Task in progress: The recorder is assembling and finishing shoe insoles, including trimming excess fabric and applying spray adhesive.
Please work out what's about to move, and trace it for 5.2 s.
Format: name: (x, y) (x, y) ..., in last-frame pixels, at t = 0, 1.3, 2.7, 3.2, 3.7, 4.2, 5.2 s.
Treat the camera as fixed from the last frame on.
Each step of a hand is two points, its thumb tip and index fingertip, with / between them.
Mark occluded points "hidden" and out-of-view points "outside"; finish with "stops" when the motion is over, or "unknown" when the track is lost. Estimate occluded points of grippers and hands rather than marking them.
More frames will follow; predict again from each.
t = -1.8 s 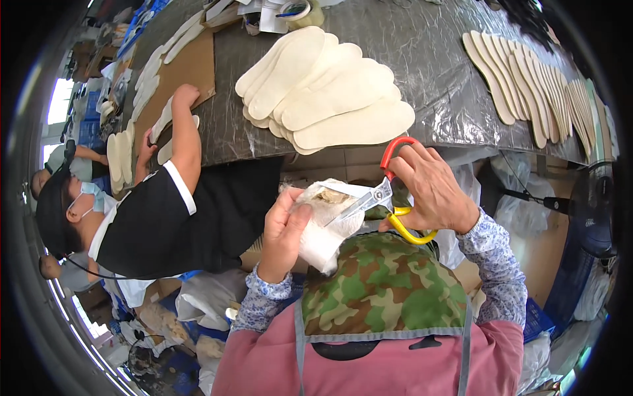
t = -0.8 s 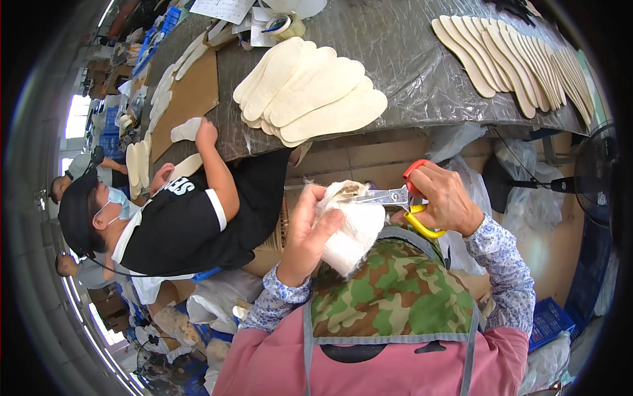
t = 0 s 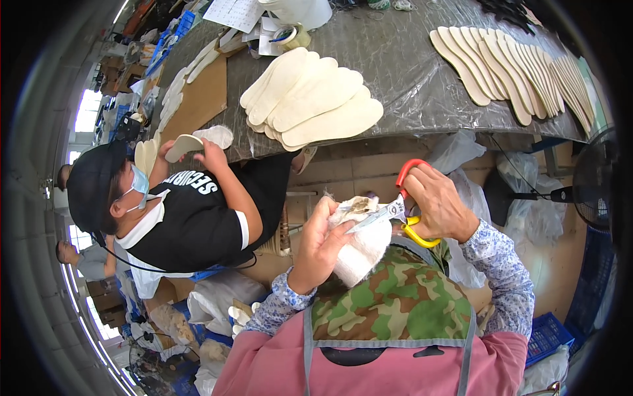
red and yellow handled scissors: (399, 208) (415, 201) (427, 198) (420, 195) (409, 197) (401, 194) (407, 190)
white fleece insole: (360, 241) (378, 240) (369, 224) (367, 230) (359, 237) (358, 236) (371, 220)
left hand: (351, 224)/(347, 215) (374, 227)/(369, 212) (359, 210)/(364, 197) (354, 217)/(365, 193) (346, 228)/(359, 205) (345, 224)/(356, 205) (358, 213)/(358, 193)
right hand: (393, 228)/(407, 189) (406, 222)/(417, 182) (413, 221)/(429, 183) (408, 218)/(422, 181) (404, 213)/(419, 183) (405, 215)/(409, 174) (413, 193)/(418, 160)

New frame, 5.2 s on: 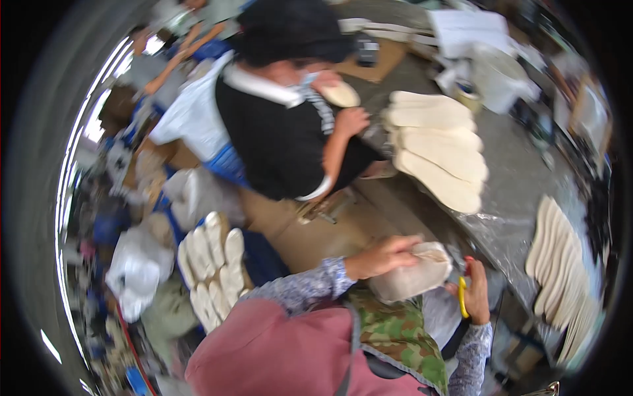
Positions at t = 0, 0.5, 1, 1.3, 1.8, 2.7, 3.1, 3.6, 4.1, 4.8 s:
red and yellow handled scissors: (463, 280) (521, 268) (551, 196) (554, 175) hidden hidden hidden (555, 173) stops
white fleece insole: (413, 272) (414, 265) (412, 238) (391, 243) (410, 256) (353, 247) (365, 264) (410, 301) (429, 275) (437, 293)
left hand: (414, 260)/(423, 247) (408, 257)/(416, 257) (408, 237)/(406, 244) (390, 234)/(383, 245) (404, 251)/(405, 250) (359, 237)/(354, 237) (370, 253)/(366, 256) (412, 298)/(417, 295) (445, 271)/(444, 262) (451, 279)/(454, 283)
right hand: (447, 281)/(469, 265) (521, 260)/(519, 266) (549, 197)/(551, 206) (552, 176)/(558, 180) (498, 284)/(495, 280) (414, 262)/(417, 262) (431, 286)/(431, 284) (501, 298)/(502, 295) (449, 267)/(451, 275) (461, 283)/(457, 294)

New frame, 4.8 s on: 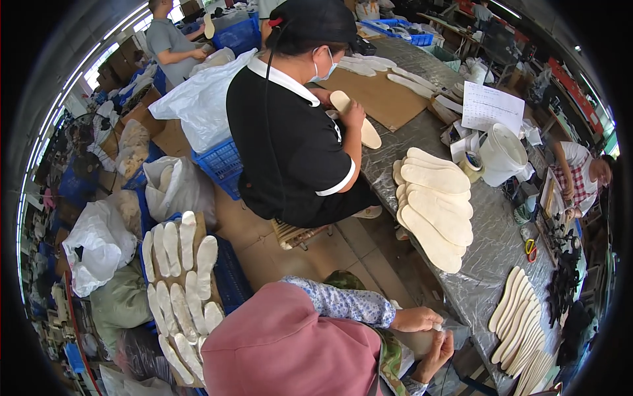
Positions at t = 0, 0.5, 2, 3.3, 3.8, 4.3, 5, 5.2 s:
white fleece insole: (415, 339) (413, 339) (426, 322) (426, 325) (424, 324) (418, 327) (414, 316) (415, 314)
left hand: (430, 328)/(432, 331) (418, 324)/(421, 328) (439, 310)/(451, 307) (435, 314)/(448, 312) (442, 316)/(448, 313) (431, 319)/(442, 317) (432, 302)/(435, 306) (436, 296)/(433, 304)
right hand: (441, 332)/(435, 341) (441, 335)/(437, 346) (449, 318)/(447, 313) (448, 317)/(439, 318) (447, 318)/(441, 318) (437, 319)/(432, 326) (431, 308)/(431, 322) (436, 303)/(431, 319)

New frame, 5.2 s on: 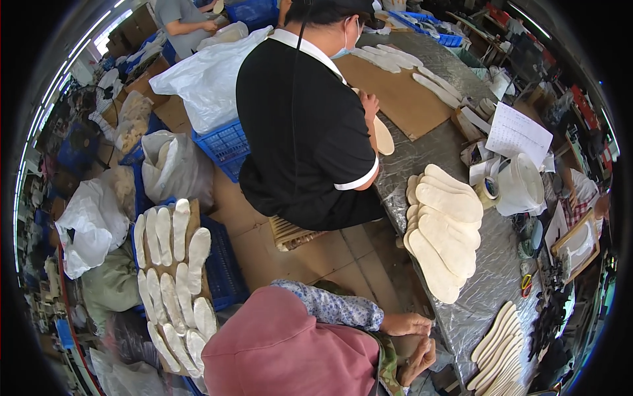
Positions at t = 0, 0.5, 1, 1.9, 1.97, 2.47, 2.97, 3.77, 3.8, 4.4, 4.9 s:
white fleece insole: (405, 345) (408, 338) (413, 360) outside outside outside outside outside outside hidden hidden
left hand: (429, 332)/(424, 337) (433, 325)/(425, 334) (411, 357)/(423, 352) outside outside outside outside outside outside unknown
right hand: (427, 339)/(419, 352) (428, 336)/(419, 344) (428, 376)/(417, 376) outside outside outside outside outside outside unknown

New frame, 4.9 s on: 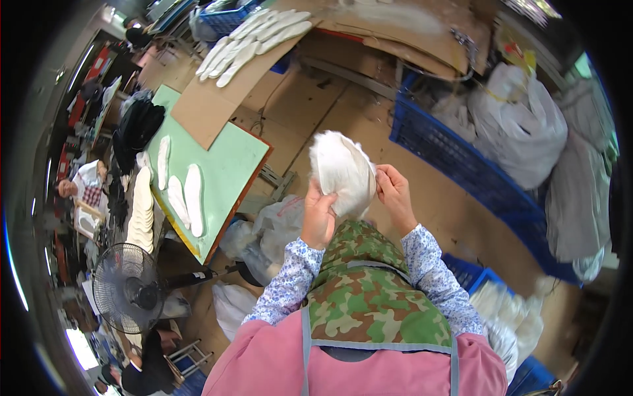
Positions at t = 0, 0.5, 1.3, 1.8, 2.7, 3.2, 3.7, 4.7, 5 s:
white fleece insole: (343, 175) (333, 94) (324, 16) (341, 10) (399, 26) (400, 34) stops
left hand: (334, 193)/(329, 166) (313, 90)/(303, 71) (310, 11)/(314, 11) (329, 6)/(337, 8) (373, 23)/(375, 13) (376, 36)/(375, 22) (368, 37)/(375, 27) (364, 21)/(375, 26) (368, 25)/(377, 30)
right hand: (378, 170)/(370, 172) (313, 69)/(315, 74) outside outside (403, 21)/(404, 16) (417, 38)/(434, 32) (401, 29)/(410, 19) (377, 20)/(377, 20) (400, 39)/(401, 42)

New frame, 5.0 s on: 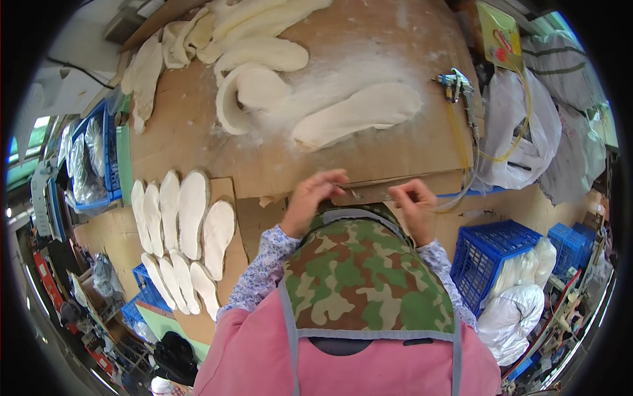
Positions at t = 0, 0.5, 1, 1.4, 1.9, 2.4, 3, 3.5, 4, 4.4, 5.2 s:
metal spray gun with blue nozzle: (460, 88) (460, 88) (460, 88) (460, 88) (460, 88) (456, 89) (482, 133) (447, 126) (450, 128) (431, 129) (385, 136)
left hand: (328, 187)/(341, 178) (315, 172)/(312, 180) (358, 148)/(371, 127) (359, 148)/(373, 132) (397, 117)/(412, 105) (394, 129)/(415, 114) (391, 134)/(412, 116) (391, 135)/(409, 116) (392, 134)/(409, 116) (373, 146)/(385, 121) (337, 164)/(343, 136)
right hand: (393, 191)/(396, 195) (413, 90)/(410, 70) (440, 84)/(434, 76) (439, 90)/(436, 93) (442, 134)/(439, 125) (462, 112)/(467, 105) (475, 152)/(468, 147) (442, 150)/(443, 141) (445, 154)/(449, 146) (431, 153)/(436, 147) (392, 159)/(398, 152)

